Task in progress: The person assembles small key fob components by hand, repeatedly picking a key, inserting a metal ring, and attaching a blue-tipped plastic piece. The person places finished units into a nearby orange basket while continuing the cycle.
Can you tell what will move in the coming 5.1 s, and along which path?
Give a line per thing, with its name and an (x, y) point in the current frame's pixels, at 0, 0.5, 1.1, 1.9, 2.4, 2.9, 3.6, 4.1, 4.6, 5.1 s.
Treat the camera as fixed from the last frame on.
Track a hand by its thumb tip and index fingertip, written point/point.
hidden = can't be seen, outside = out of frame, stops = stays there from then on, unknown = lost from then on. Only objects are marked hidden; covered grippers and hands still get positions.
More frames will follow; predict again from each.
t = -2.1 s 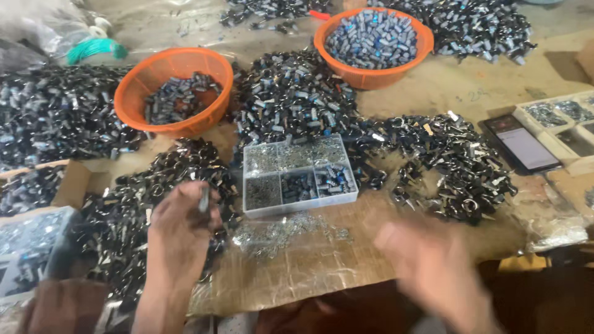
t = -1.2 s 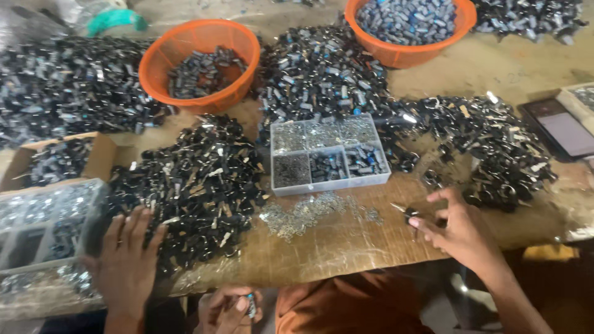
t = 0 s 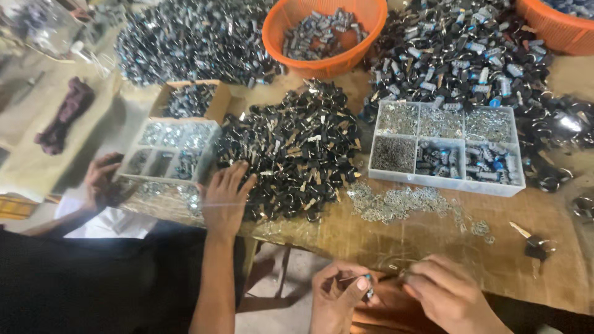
blue-tipped metal lock cylinder: (368, 286) (360, 277) (354, 280) (397, 294) (405, 304) (417, 319) (429, 313) (383, 309) (381, 285) (386, 294)
left hand: (234, 182)/(249, 168) (248, 186)/(247, 169) (241, 188)/(242, 172) (236, 190)/(244, 174) (224, 190)/(222, 187) (373, 288)/(375, 278) (415, 309)/(418, 300) (383, 307)/(376, 296) (375, 284)/(377, 273) (384, 301)/(386, 289)
right hand: (405, 283)/(407, 275) (411, 270)/(401, 262) (383, 277)/(381, 259) (440, 288)/(441, 273) outside/(450, 329) (491, 298)/(503, 286) (447, 299)/(438, 300) (402, 288)/(408, 250) (422, 288)/(419, 283) (388, 300)/(394, 300)

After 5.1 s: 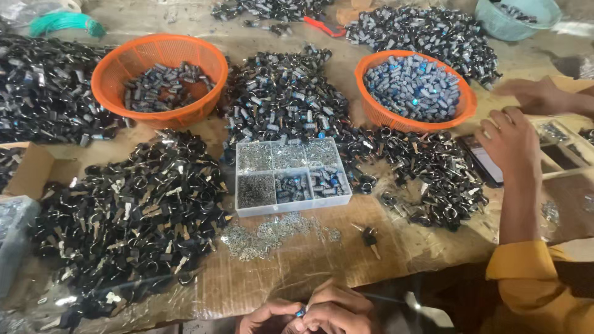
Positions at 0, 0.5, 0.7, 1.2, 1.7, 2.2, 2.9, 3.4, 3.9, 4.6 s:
blue-tipped metal lock cylinder: (301, 315) (300, 321) (299, 323) (301, 309) (294, 297) (214, 311) (252, 292) (256, 323) (232, 288) (275, 290)
left hand: (301, 320)/(300, 310) (298, 318)/(300, 312) (293, 319)/(296, 315) (299, 310)/(299, 299) (299, 305)/(292, 293) (209, 314)/(206, 305) (253, 298)/(249, 282) (251, 326)/(248, 313) (232, 296)/(228, 280) (271, 295)/(268, 281)
right hand: (303, 316)/(307, 313) (333, 297)/(337, 291) (332, 290)/(340, 246) (325, 320)/(332, 317) (315, 294)/(311, 292) (237, 289)/(230, 254) (263, 285)/(260, 282) (255, 295)/(253, 284) (261, 286)/(257, 282) (307, 292)/(300, 288)

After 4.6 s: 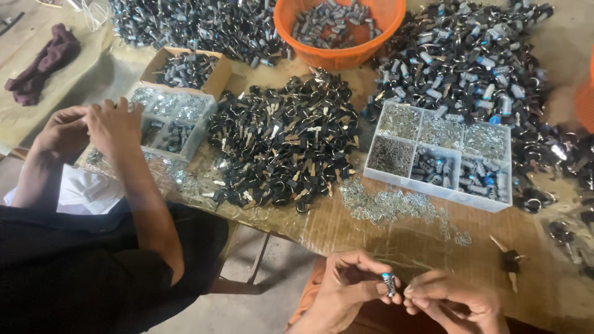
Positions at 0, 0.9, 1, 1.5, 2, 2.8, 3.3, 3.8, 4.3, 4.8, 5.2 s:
blue-tipped metal lock cylinder: (389, 284) (410, 301) (408, 302) (396, 291) (388, 285) (411, 294) hidden hidden hidden hidden hidden
blue-tipped metal lock cylinder: hidden hidden hidden hidden hidden hidden hidden hidden (485, 167) (377, 112) (372, 103)
left hand: (383, 286)/(384, 272) (338, 252)/(341, 239) (245, 203)/(249, 195) (185, 204)/(184, 200) (146, 185)/(138, 181) (147, 190)/(146, 183) (159, 184)/(156, 177) (174, 188)/(171, 178) (362, 276)/(364, 250) (383, 117)/(382, 107) (371, 94)/(379, 96)
right hand: (415, 300)/(410, 292) (424, 303)/(427, 303) (422, 315)/(433, 312) (521, 275)/(547, 266) outside (442, 326)/(451, 272) (481, 270)/(503, 224) (521, 186)/(511, 170) (480, 179)/(479, 159) (407, 149)/(409, 138) (384, 143)/(382, 138)

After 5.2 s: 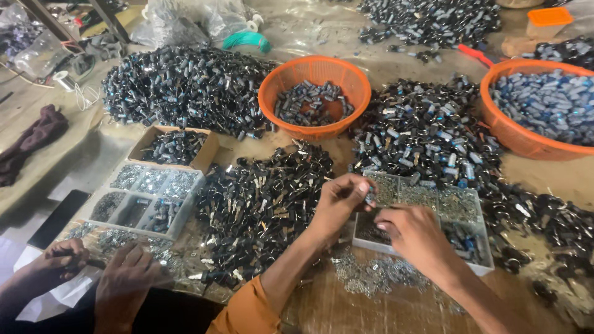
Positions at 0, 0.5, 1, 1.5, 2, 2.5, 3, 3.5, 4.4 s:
blue-tipped metal lock cylinder: (369, 196) (381, 201) stops
left hand: (368, 189)/(374, 189) (377, 201)/(382, 190) stops
right hand: (382, 226)/(380, 222) (396, 211)/(393, 199) (398, 203)/(394, 197) (395, 204)/(400, 178) (395, 198)/(403, 183) (398, 203)/(405, 186) (401, 196)/(403, 187) (393, 203)/(393, 199) (394, 193)/(402, 184)

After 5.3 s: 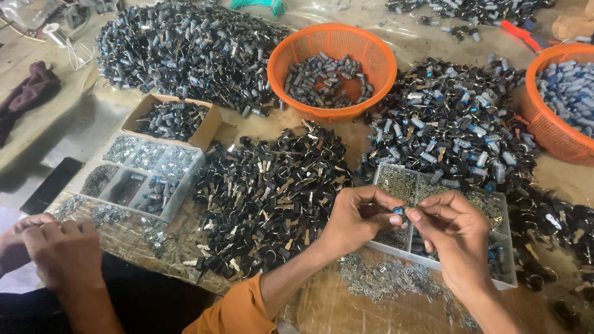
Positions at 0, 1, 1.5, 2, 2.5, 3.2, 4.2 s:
blue-tipped metal lock cylinder: (400, 216) (401, 235) (406, 214) (403, 215) (396, 209) (314, 275) (289, 289)
left hand: (396, 219)/(399, 207) (394, 225)/(399, 215) (400, 216)/(406, 206) (399, 215)/(405, 206) (390, 211)/(393, 199) (305, 271)/(310, 259) (287, 282)/(288, 274)
right hand: (413, 215)/(420, 207) (403, 238)/(408, 238) (422, 216)/(417, 212) (414, 216)/(412, 211) (578, 201)/(578, 192) outside outside

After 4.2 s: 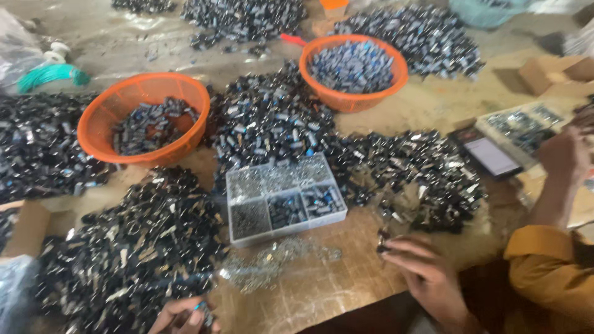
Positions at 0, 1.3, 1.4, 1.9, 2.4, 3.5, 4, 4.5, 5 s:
blue-tipped metal lock cylinder: (204, 314) outside outside outside (297, 329) (315, 333) outside outside outside
left hand: (199, 308)/(199, 301) outside outside outside (292, 330)/(290, 319) (309, 329)/(307, 322) outside/(317, 330) outside/(304, 330) outside
right hand: (402, 268)/(392, 257) (262, 315)/(240, 283) (267, 315)/(253, 284) (291, 325)/(275, 313) (313, 312)/(309, 310) (361, 304)/(354, 278) (374, 312)/(371, 305) (332, 322)/(326, 313) outside/(295, 330)

